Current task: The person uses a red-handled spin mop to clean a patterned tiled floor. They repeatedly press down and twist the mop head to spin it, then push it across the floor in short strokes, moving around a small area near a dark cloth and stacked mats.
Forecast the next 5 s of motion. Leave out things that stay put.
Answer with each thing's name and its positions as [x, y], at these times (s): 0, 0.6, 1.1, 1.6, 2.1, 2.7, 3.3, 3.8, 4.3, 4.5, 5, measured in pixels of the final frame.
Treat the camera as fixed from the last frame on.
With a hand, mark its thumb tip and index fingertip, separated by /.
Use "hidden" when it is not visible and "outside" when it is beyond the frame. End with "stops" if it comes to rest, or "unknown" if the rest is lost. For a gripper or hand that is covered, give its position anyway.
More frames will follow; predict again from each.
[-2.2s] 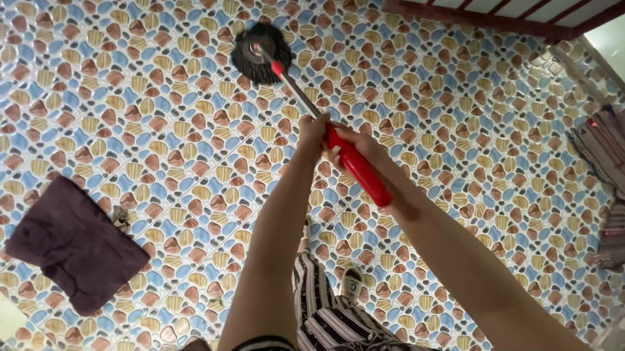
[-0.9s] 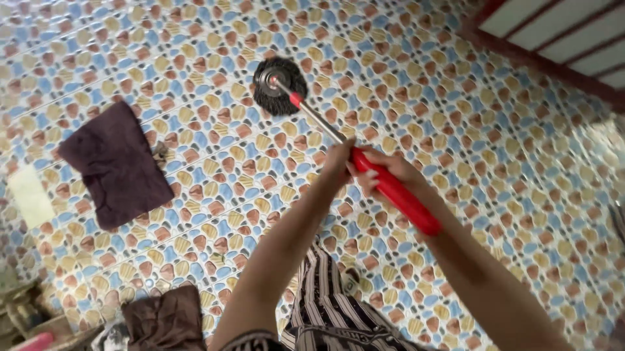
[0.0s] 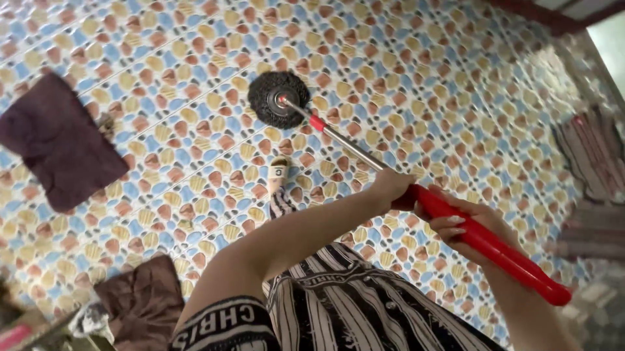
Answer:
red-handled spin mop: [355, 150] [348, 77] [355, 91] [409, 156] [398, 73] [439, 164] [403, 99] [414, 143] [423, 167] [413, 118] [397, 120]
left hand: [411, 176]/[408, 186] [372, 104]/[362, 110] [383, 127]/[374, 132] [448, 200]/[441, 208] [413, 92]/[403, 100] [472, 179]/[466, 187] [414, 126]/[413, 127] [442, 175]/[439, 182] [464, 198]/[458, 204] [439, 143]/[440, 151] [408, 167]/[402, 169]
right hand: [446, 194]/[424, 186] [386, 118]/[378, 117] [399, 137]/[387, 141] [452, 218]/[438, 203] [407, 99]/[404, 101] [477, 178]/[471, 183] [423, 125]/[416, 128] [455, 183]/[448, 186] [484, 209]/[475, 204] [451, 149]/[446, 145] [427, 176]/[417, 179]

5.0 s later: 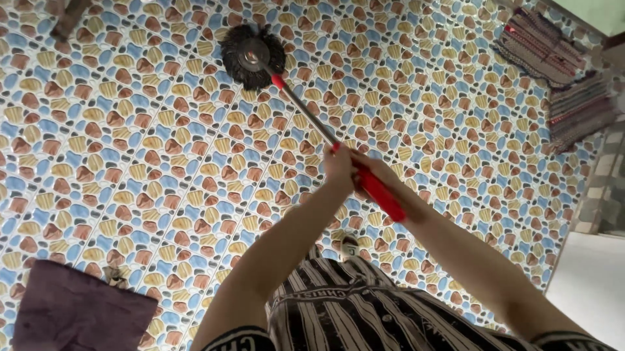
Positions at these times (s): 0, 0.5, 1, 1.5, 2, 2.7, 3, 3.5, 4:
red-handled spin mop: [309, 116] [328, 117] [265, 88] [316, 158] [262, 128] [298, 153] [334, 167] [260, 121] [270, 141]
left hand: [344, 150]/[342, 153] [373, 133]/[374, 138] [295, 114]/[296, 121] [363, 170]/[359, 178] [287, 135]/[295, 140] [345, 170]/[344, 175] [387, 174]/[385, 182] [289, 129]/[294, 135] [312, 159]/[312, 163]
right hand: [353, 154]/[348, 160] [385, 138]/[381, 140] [293, 119]/[293, 123] [374, 182]/[370, 180] [294, 148]/[295, 144] [352, 179]/[348, 177] [408, 184]/[402, 181] [297, 135]/[296, 136] [324, 162]/[321, 174]

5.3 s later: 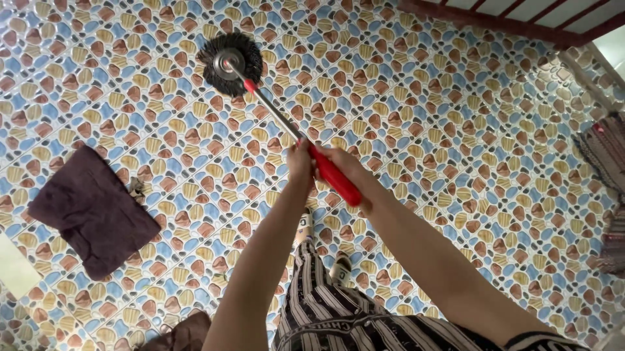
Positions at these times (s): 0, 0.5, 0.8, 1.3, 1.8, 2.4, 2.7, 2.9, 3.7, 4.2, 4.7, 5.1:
red-handled spin mop: [278, 116] [356, 178] [335, 162] [275, 104] [358, 158] [382, 145] [356, 96] [376, 118] [414, 127] [435, 123] [486, 189] [437, 109]
left hand: [306, 140]/[303, 145] [403, 185]/[407, 195] [381, 171]/[385, 181] [303, 120]/[303, 125] [409, 177]/[391, 173] [413, 166]/[401, 164] [369, 120]/[362, 121] [395, 143]/[390, 145] [424, 146]/[422, 153] [441, 150]/[448, 163] [500, 204]/[502, 213] [431, 133]/[424, 136]
right hand: [317, 145]/[313, 156] [430, 189]/[416, 201] [393, 179]/[383, 182] [311, 125]/[307, 135] [427, 182]/[417, 187] [430, 176]/[422, 174] [389, 126]/[383, 127] [424, 157]/[416, 157] [440, 156]/[436, 157] [465, 157]/[457, 161] [518, 211]/[514, 217] [430, 125]/[426, 128]

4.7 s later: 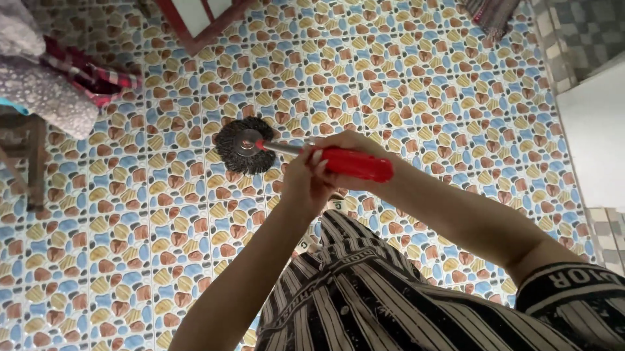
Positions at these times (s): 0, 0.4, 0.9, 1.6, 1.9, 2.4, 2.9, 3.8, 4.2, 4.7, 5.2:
red-handled spin mop: [284, 148] [222, 119] [275, 147] [281, 170] [250, 151] [309, 184] [303, 176] [321, 185] [260, 154] [242, 157] [288, 227]
left hand: [308, 145]/[313, 151] [238, 136]/[233, 145] [306, 151]/[310, 162] [305, 164]/[312, 177] [277, 155]/[277, 161] [355, 181]/[355, 191] [337, 181]/[335, 184] [370, 184]/[379, 195] [280, 154]/[290, 155] [267, 167]/[279, 177] [345, 211]/[351, 214]
right hand: [314, 142]/[321, 145] [232, 132]/[235, 134] [314, 152]/[310, 156] [312, 166]/[312, 166] [277, 159]/[283, 155] [358, 180]/[355, 181] [342, 172]/[339, 177] [385, 187]/[380, 198] [290, 159]/[289, 164] [274, 178]/[277, 179] [341, 216]/[353, 233]

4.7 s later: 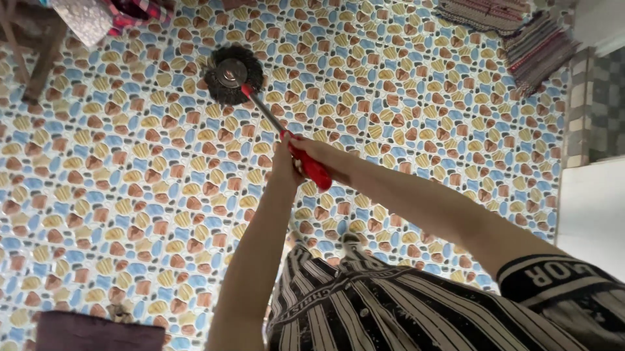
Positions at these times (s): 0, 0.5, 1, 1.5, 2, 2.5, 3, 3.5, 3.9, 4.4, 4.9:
red-handled spin mop: [268, 114] [299, 188] [207, 143] [229, 166] [240, 189] [187, 139] [242, 194] [184, 160] [200, 181] [265, 202] [149, 168]
left hand: [288, 131]/[297, 144] [358, 188]/[361, 193] [234, 150]/[243, 157] [272, 167]/[281, 175] [272, 176]/[286, 189] [223, 135]/[231, 142] [296, 168]/[303, 176] [228, 152]/[235, 155] [251, 180]/[257, 184] [327, 183]/[344, 181] [185, 152]/[200, 154]
right hand: [294, 141]/[295, 145] [357, 188]/[364, 207] [234, 152]/[241, 162] [269, 179]/[277, 185] [292, 185]/[295, 191] [216, 147]/[222, 153] [297, 185]/[294, 188] [231, 169]/[228, 171] [252, 202]/[253, 196] [359, 185]/[345, 192] [197, 160]/[197, 165]

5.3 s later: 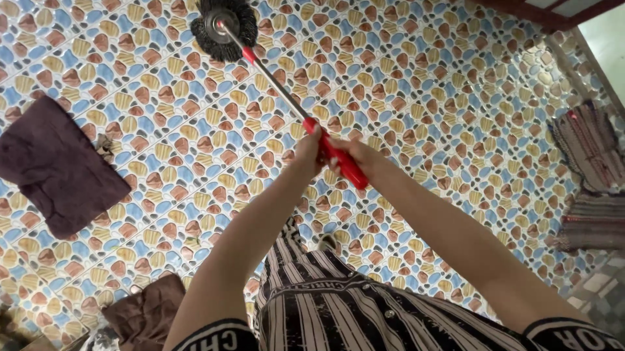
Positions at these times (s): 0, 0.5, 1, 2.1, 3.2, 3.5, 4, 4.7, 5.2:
red-handled spin mop: [280, 91] [336, 163] [270, 83] [386, 140] [401, 153] [414, 160] [378, 71] [423, 185] [442, 174]
left hand: [316, 125]/[320, 137] [396, 187]/[409, 195] [298, 98]/[307, 107] [415, 177]/[403, 179] [458, 166]/[443, 172] [474, 177]/[464, 186] [405, 101]/[392, 107] [474, 213]/[469, 228] [492, 197]/[481, 210]
right hand: [332, 139]/[327, 147] [428, 204]/[408, 196] [316, 111]/[309, 112] [434, 196]/[424, 200] [469, 178]/[462, 181] [485, 194]/[483, 196] [414, 109]/[413, 110] [506, 246]/[493, 238] [515, 223]/[503, 215]

